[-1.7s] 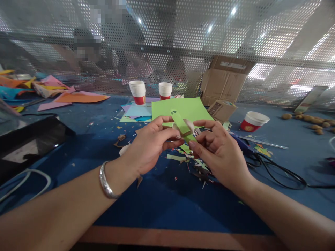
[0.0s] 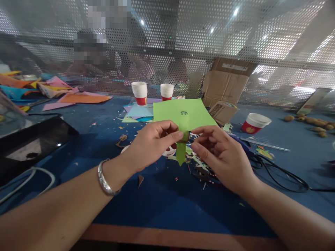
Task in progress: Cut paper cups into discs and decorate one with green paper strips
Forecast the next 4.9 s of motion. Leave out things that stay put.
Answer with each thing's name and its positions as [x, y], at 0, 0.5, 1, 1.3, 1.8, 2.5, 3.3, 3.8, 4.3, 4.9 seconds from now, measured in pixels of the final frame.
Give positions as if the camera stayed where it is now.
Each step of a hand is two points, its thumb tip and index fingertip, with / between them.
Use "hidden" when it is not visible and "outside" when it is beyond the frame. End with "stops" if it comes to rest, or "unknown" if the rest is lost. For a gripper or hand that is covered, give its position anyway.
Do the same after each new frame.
green paper strip with smiley face: [183, 138] [188, 147] [193, 135] [184, 128] [173, 124] [176, 125] [172, 122] stops
scissors with red and yellow handles: [212, 169] [212, 169] [212, 169] [212, 169] [212, 169] [212, 169] [217, 156] [223, 140] [218, 146] [217, 147]
left hand: [187, 133]/[182, 140] [194, 144]/[186, 148] [195, 142]/[193, 131] [188, 130]/[186, 124] [176, 121]/[176, 120] [180, 127]/[177, 125] [181, 127]/[177, 122] [179, 125]/[175, 120] [176, 122]/[174, 122] [176, 123]/[175, 122]
right hand: [192, 145]/[192, 134] [190, 144]/[198, 150] [197, 138]/[199, 143] [194, 139]/[196, 144] [238, 127]/[242, 130] [217, 149]/[218, 148] [216, 159]/[212, 149] [213, 147]/[212, 139] [205, 161]/[202, 146] [204, 157]/[203, 147]

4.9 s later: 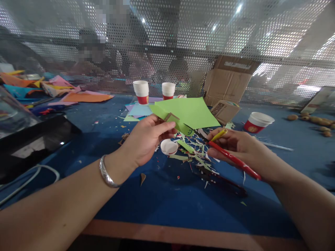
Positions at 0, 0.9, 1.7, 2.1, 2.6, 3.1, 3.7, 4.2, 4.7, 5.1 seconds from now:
green paper strip with smiley face: [172, 120] [171, 121] [169, 122] [167, 120] [168, 121] [169, 121] [171, 123] [178, 131] [178, 132] [180, 133]
scissors with red and yellow handles: [220, 145] [216, 147] [217, 148] [217, 148] [217, 157] [211, 151] stops
dark red thread snips: [222, 184] [222, 184] [222, 184] [222, 184] [222, 184] [220, 179] [236, 143] [217, 138] [212, 145] [211, 146]
left hand: [178, 122]/[177, 121] [181, 126]/[180, 123] [187, 128]/[182, 124] [184, 125]/[181, 122] [182, 126]/[179, 122] [183, 126]/[180, 126] [185, 125]/[181, 128] [191, 134]/[188, 136] [194, 135]/[187, 134] [195, 137]/[187, 136]
right hand: [206, 156]/[205, 146] [203, 156]/[211, 153] [202, 157]/[208, 152] [205, 159]/[210, 150] [217, 153]/[212, 144] [218, 183]/[223, 187] [230, 136]/[231, 147] [216, 136]/[213, 144] [206, 149]/[207, 154] [206, 149]/[209, 156]

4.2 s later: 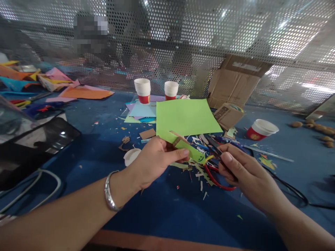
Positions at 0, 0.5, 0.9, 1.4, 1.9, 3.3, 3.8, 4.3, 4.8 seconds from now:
green paper strip with smiley face: [181, 145] [182, 147] [183, 148] [184, 149] [185, 150] [188, 153] [188, 154] [189, 157] [188, 154]
dark red thread snips: [221, 157] [215, 165] [214, 165] [215, 166] [214, 167] [216, 170] [216, 169] [217, 170] [223, 159]
left hand: [195, 151]/[191, 151] [197, 153]/[190, 149] [199, 156]/[190, 151] [200, 156]/[192, 153] [201, 157]/[193, 156] [204, 164]/[199, 160] [205, 164]/[198, 161] [208, 166]/[199, 163] [201, 161]/[199, 160]
right hand: [220, 153]/[215, 158] [209, 166]/[209, 168] [209, 167]/[211, 171] [208, 165]/[211, 173] [208, 167]/[211, 172] [208, 171]/[212, 173] [209, 171]/[212, 171] [209, 171]/[210, 167] [215, 158]/[218, 162]

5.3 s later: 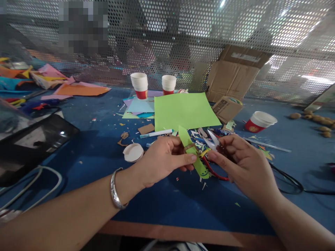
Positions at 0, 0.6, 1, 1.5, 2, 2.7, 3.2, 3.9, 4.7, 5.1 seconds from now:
green paper strip with smiley face: [192, 151] [195, 157] [193, 155] [203, 158] [206, 156] [178, 130] [186, 136] [188, 137] [189, 139] [190, 140]
dark red thread snips: [218, 148] [218, 146] [228, 142] [223, 148] [227, 148] [213, 150] [207, 161] stops
left hand: [204, 158]/[200, 156] [209, 161]/[201, 163] [199, 158]/[197, 161] [194, 153]/[205, 146] [202, 143]/[193, 147] [178, 127]/[171, 117] [186, 134]/[177, 120] [187, 136]/[180, 121] [192, 140]/[181, 123] [195, 142]/[181, 123]
right hand: [208, 151]/[216, 149] [206, 152]/[212, 149] [215, 145]/[225, 150] [209, 153]/[215, 154] [210, 154]/[221, 157] [204, 156]/[211, 165] [202, 162]/[201, 173] [202, 164]/[201, 179] [202, 162]/[202, 178] [202, 161]/[204, 179]

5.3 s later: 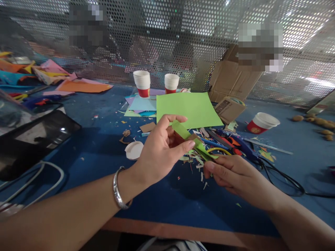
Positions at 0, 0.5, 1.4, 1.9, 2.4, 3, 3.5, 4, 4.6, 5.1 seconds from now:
green paper strip with smiley face: [193, 139] [184, 133] [189, 139] [183, 132] [179, 129] [185, 133] [185, 134] [190, 138] [195, 141] [195, 142]
dark red thread snips: [209, 159] [215, 159] [222, 149] [221, 151] [206, 172] [200, 178] [200, 188] stops
left hand: [200, 142]/[185, 122] [189, 134]/[173, 119] [197, 142]/[179, 124] [189, 135]/[172, 119] [183, 131]/[178, 122] [186, 136]/[184, 128] [185, 136]/[181, 133] [190, 138]/[185, 137] [194, 145]/[186, 132] [194, 144]/[186, 131]
right hand: [205, 161]/[208, 179] [200, 164]/[210, 171] [203, 152]/[211, 158] [203, 157]/[206, 161] [196, 175]/[204, 179] [195, 183]/[192, 176] [204, 172]/[199, 172] [208, 141]/[200, 135] [201, 142]/[198, 142] [202, 142]/[200, 148]

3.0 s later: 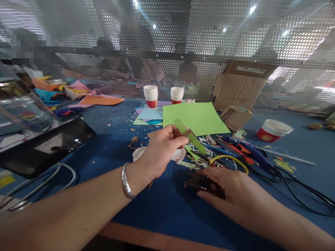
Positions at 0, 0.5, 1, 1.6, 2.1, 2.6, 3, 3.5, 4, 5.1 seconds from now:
green paper strip with smiley face: [190, 136] [190, 137] [195, 141] [201, 145] [200, 145] [200, 145] [203, 147] [200, 145] [206, 140] [203, 141]
white paper cup disc: [178, 154] [178, 154] [178, 154] [178, 154] [178, 154] [178, 154] [178, 154] [178, 154] [178, 154] [193, 146]
dark red thread snips: [208, 185] [208, 196] stops
left hand: [191, 139]/[189, 131] [191, 139]/[186, 136] [196, 141]/[190, 140] [199, 147]/[191, 136] [199, 146]/[191, 135] [199, 146]/[191, 136] [200, 148]/[194, 137] [203, 145]/[195, 135] [185, 136]/[185, 137] [192, 141]/[185, 137]
right hand: [203, 191]/[199, 184] [211, 177]/[207, 178] [214, 145]/[206, 139] [207, 145]/[204, 146] [207, 145]/[207, 152] [205, 146]/[203, 147] [205, 147]/[202, 147] [203, 147]/[201, 146] [209, 141]/[208, 140] [206, 147]/[209, 143]

